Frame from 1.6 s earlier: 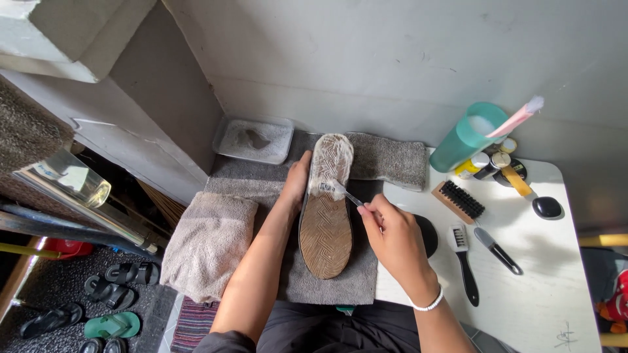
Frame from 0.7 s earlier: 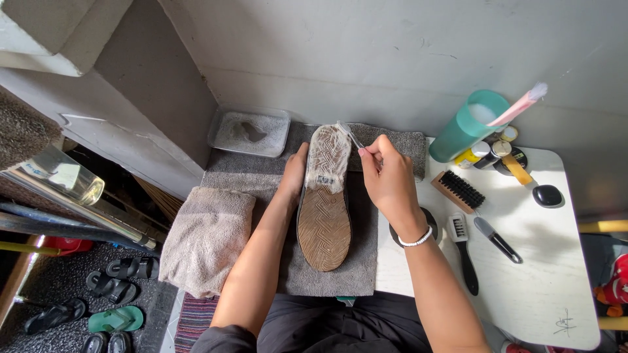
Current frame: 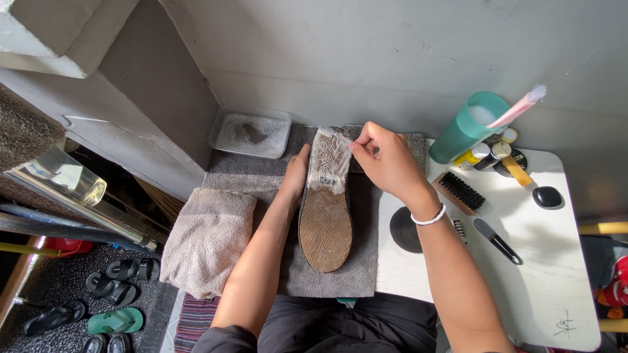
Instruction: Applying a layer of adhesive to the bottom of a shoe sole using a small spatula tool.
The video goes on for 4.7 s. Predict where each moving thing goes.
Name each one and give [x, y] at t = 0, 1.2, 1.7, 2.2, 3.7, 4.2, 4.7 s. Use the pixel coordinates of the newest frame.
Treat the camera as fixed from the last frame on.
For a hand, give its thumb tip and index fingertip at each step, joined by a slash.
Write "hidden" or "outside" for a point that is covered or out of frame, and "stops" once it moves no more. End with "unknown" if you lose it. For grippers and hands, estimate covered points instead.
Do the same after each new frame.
clear-handled toothbrush: [346, 140] [353, 150] [352, 150] [353, 147] [357, 164] [360, 154] [359, 163]
right hand: [358, 147]/[360, 148] [363, 154]/[365, 150] [364, 155]/[366, 153] [362, 153]/[367, 152] [370, 168]/[373, 164] [371, 157]/[374, 154] [371, 165]/[373, 161]

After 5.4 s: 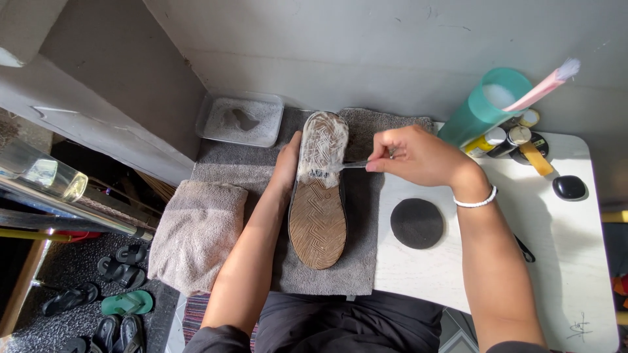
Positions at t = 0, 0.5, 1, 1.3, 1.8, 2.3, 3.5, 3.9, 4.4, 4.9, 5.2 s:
clear-handled toothbrush: [357, 165] [360, 139] [357, 126] [346, 140] [342, 148] [344, 147] [355, 146] [364, 154] [364, 156] [355, 144] [350, 151]
right hand: [370, 167]/[375, 165] [373, 144]/[376, 139] [372, 133]/[374, 131] [358, 145]/[364, 146] [349, 149]/[357, 154] [353, 151]/[359, 151] [370, 148]/[377, 151] [377, 153]/[382, 154] [377, 158]/[381, 158] [368, 149]/[372, 143] [361, 156]/[365, 152]

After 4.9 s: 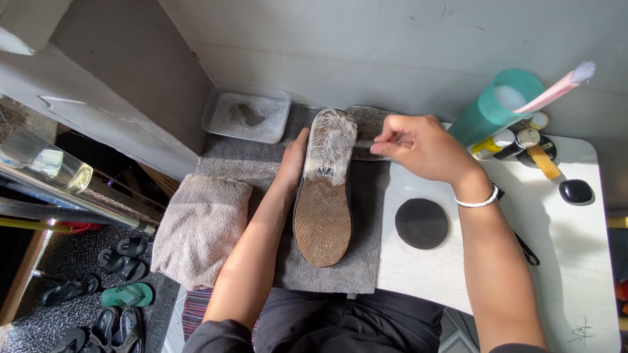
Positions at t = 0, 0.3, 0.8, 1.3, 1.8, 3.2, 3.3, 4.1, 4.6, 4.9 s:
clear-handled toothbrush: [364, 144] [358, 151] [360, 132] [367, 148] [364, 128] [362, 137] [367, 126] [353, 157] [358, 133] [354, 146]
left hand: [312, 128]/[322, 140] [314, 126]/[322, 139] [312, 130]/[323, 141] [316, 133]/[326, 146] [301, 148]/[310, 157] [311, 132]/[319, 143] [311, 131]/[319, 142] [318, 125]/[319, 140] stops
right hand: [377, 149]/[381, 143] [369, 156]/[374, 152] [375, 138]/[378, 137] [381, 151]/[383, 149] [377, 134]/[379, 133] [377, 143]/[380, 139] [380, 135]/[383, 132] [362, 160]/[370, 161] [369, 136]/[371, 138] [362, 148]/[366, 150]

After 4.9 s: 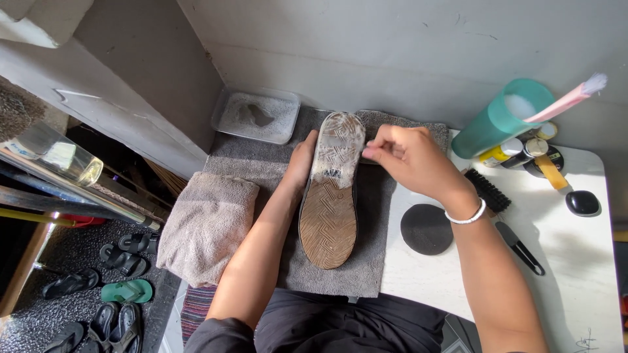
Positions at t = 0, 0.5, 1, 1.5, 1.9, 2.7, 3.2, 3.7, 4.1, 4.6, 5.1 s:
clear-handled toothbrush: [361, 148] [366, 145] [372, 146] [377, 133] [377, 135] [371, 135] [360, 161] [382, 136] stops
right hand: [370, 150]/[373, 152] [382, 151]/[384, 145] [386, 151]/[390, 147] [389, 139]/[392, 136] [388, 142]/[394, 138] [382, 142]/[389, 144] [371, 162]/[377, 168] [395, 144]/[399, 141] stops

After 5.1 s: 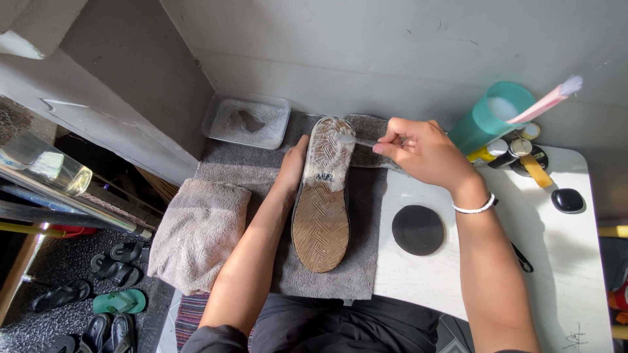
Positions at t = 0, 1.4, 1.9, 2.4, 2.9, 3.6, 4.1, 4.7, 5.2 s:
clear-handled toothbrush: [368, 143] [360, 137] [354, 139] [354, 142] [352, 142] [343, 172] [346, 159] [355, 164] [370, 140]
right hand: [381, 150]/[385, 147] [366, 144]/[371, 143] [359, 144]/[367, 145] [361, 144]/[368, 146] [357, 145]/[365, 148] [352, 174]/[358, 179] [357, 164]/[362, 165] [369, 168]/[374, 171] [382, 147]/[385, 143]

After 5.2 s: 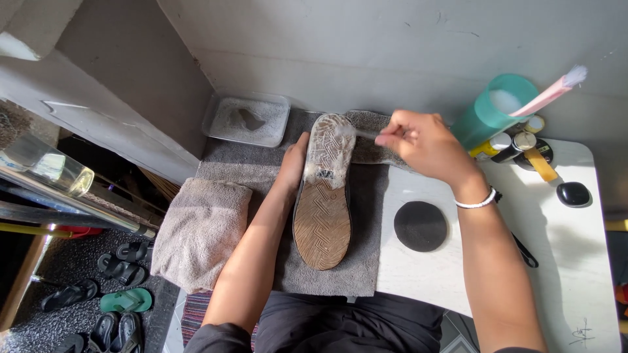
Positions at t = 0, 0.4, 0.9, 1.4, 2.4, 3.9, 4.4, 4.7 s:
clear-handled toothbrush: [371, 134] [371, 141] [365, 132] [371, 126] [570, 242] hidden [256, 105] [285, 92]
right hand: [383, 141]/[386, 137] [383, 147]/[387, 143] [377, 139]/[380, 136] [385, 134]/[389, 133] [557, 198]/[486, 287] [276, 117]/[273, 126] [270, 111]/[274, 116] [301, 92]/[291, 98]

